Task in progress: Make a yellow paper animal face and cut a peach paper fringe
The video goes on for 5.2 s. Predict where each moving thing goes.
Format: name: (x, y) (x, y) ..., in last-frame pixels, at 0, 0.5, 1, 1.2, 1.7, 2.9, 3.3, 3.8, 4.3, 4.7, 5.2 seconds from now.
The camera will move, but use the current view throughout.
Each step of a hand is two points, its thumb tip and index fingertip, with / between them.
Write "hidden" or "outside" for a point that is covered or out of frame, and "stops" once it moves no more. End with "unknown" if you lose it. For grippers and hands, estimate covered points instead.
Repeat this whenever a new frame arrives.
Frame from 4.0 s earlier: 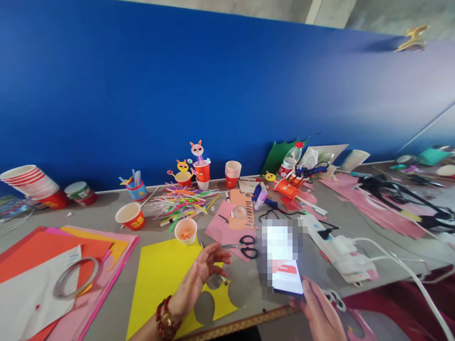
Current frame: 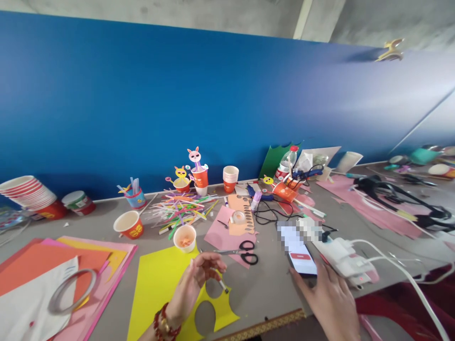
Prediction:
white paper cup with peach scraps: (185, 239) (185, 239) (185, 239) (185, 239) (185, 239) (163, 235) (171, 235) (176, 240) (185, 243) stops
pen with black tip: (222, 282) (222, 282) (222, 282) (222, 282) (222, 282) (222, 282) (222, 282) (222, 282) (211, 263) (214, 265) (220, 236)
left hand: (194, 258)/(219, 259) (195, 258)/(219, 259) (205, 261)/(221, 261) (205, 261)/(219, 261) (201, 291)/(210, 284) (171, 245)/(163, 228) (177, 242)/(172, 228) (180, 252)/(173, 232) (186, 254)/(183, 235) stops
right hand: (298, 269)/(314, 259) (302, 272)/(303, 254) unknown

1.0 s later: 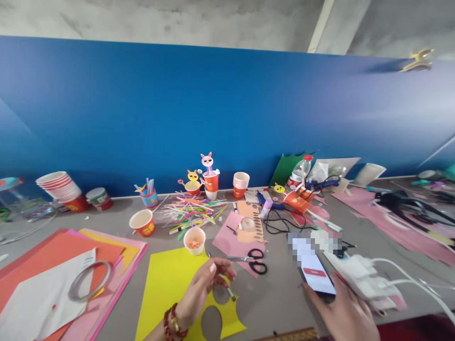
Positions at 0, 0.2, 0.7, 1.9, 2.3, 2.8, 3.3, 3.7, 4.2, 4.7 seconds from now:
white paper cup with peach scraps: (195, 241) (195, 241) (195, 241) (174, 235) (182, 236) (186, 241) (194, 245) stops
pen with black tip: (229, 289) (229, 289) (229, 289) (229, 289) (229, 289) (229, 289) (219, 268) (222, 269) (229, 240) (223, 232)
left hand: (215, 264)/(229, 266) (215, 263)/(228, 265) (211, 292)/(219, 287) (180, 245)/(174, 228) (186, 243)/(182, 229) (189, 254)/(183, 233) (194, 256)/(191, 237) stops

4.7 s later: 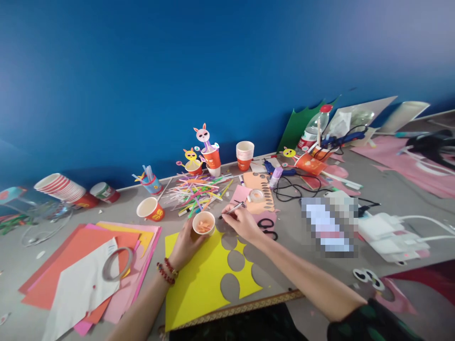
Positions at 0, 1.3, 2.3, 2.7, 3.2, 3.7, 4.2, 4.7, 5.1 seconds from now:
pen with black tip: (232, 210) (223, 234) (219, 235) (224, 223) (201, 231) (199, 234) (219, 261) (192, 257) (194, 258)
left hand: (206, 233)/(201, 217) (207, 233)/(203, 218) (207, 232)/(203, 216) (207, 233)/(203, 217) (207, 233)/(203, 216) (198, 234)/(207, 236) stops
right hand: (225, 215)/(223, 218) (223, 233)/(220, 234) (221, 234)/(219, 236) (226, 220)/(220, 217) (205, 232)/(201, 212) (205, 232)/(202, 212) (231, 237)/(220, 234) (205, 243)/(208, 247) (207, 246)/(210, 252)

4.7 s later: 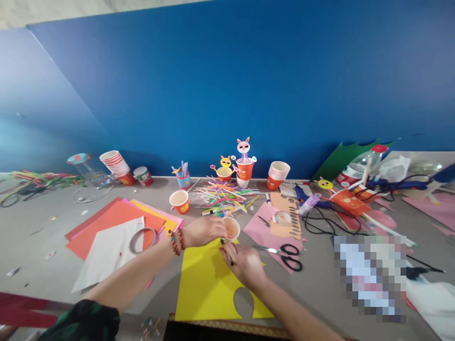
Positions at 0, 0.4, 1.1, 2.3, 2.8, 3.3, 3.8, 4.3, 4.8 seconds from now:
white paper cup with peach scraps: (230, 229) (230, 229) (230, 230) (230, 229) (231, 230) (230, 229) (230, 231) (231, 231) (237, 208)
pen with black tip: (228, 253) (228, 255) (260, 225) hidden hidden (215, 211) (240, 210) (254, 228) (270, 263)
left hand: (224, 237)/(228, 240) (223, 236)/(228, 240) (222, 234)/(230, 239) (224, 233)/(227, 237) (224, 233)/(227, 237) (223, 233)/(228, 237) (221, 234)/(229, 238) (222, 234)/(230, 238) (226, 215)/(233, 216)
right hand: (225, 248)/(227, 253) (226, 251)/(228, 258) (257, 217)/(260, 231) (207, 215)/(205, 213) (206, 215)/(205, 213) (217, 208)/(217, 216) (237, 210)/(232, 217) (250, 224)/(245, 231) (261, 265)/(250, 252)

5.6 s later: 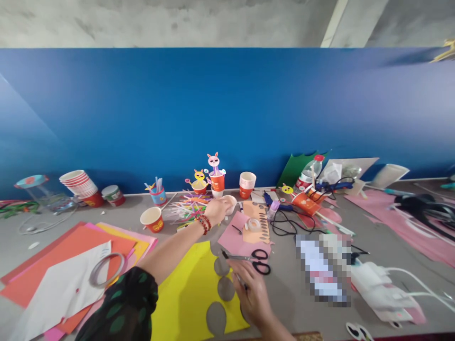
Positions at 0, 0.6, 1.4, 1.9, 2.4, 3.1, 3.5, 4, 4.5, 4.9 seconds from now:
yellow paper sheet with round holes: (196, 292) (196, 292) (195, 299) (190, 294) (192, 310) (193, 311) (192, 309) (191, 309) stops
pen with black tip: (235, 270) (233, 234) (228, 234) stops
black-handled scissors: (253, 259) (254, 260) (255, 262) (252, 254) (231, 276) stops
left hand: (233, 210)/(233, 204) (202, 225)/(205, 227) (191, 254)/(186, 250) (185, 246)/(186, 243) (190, 251)/(195, 246) stops
right hand: (235, 276)/(225, 263) (236, 251)/(231, 241) (270, 270)/(262, 262) (251, 261)/(254, 262) (234, 286)/(233, 293) (230, 287)/(236, 295) stops

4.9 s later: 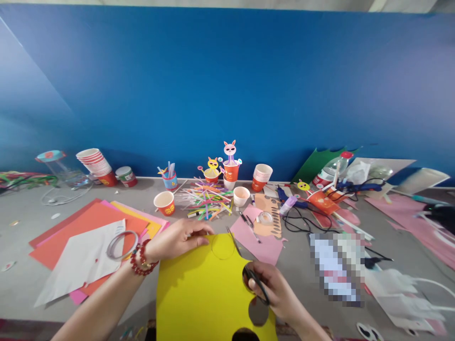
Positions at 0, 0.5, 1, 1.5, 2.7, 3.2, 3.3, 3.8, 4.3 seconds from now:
yellow paper sheet with round holes: (208, 296) (204, 296) (202, 298) (203, 299) (195, 301) (193, 302) (193, 302) (190, 302) (194, 303)
black-handled scissors: (247, 270) (249, 267) (250, 269) (252, 267) (251, 268) (251, 268) (251, 268) (251, 268) (250, 235)
left hand: (207, 239)/(213, 235) (208, 240)/(213, 236) (209, 241)/(216, 238) (210, 241)/(216, 237) (211, 242)/(212, 245) (212, 242)/(214, 246) (213, 242)/(214, 246) (214, 242)/(214, 247) (218, 242)/(218, 247)
right hand: (246, 277)/(251, 286) (248, 277)/(257, 286) (247, 278)/(260, 285) (249, 279)/(262, 282) (247, 281)/(263, 283) (247, 280)/(264, 281) (248, 280)/(264, 282) (248, 279)/(265, 283) (240, 253)/(241, 243)

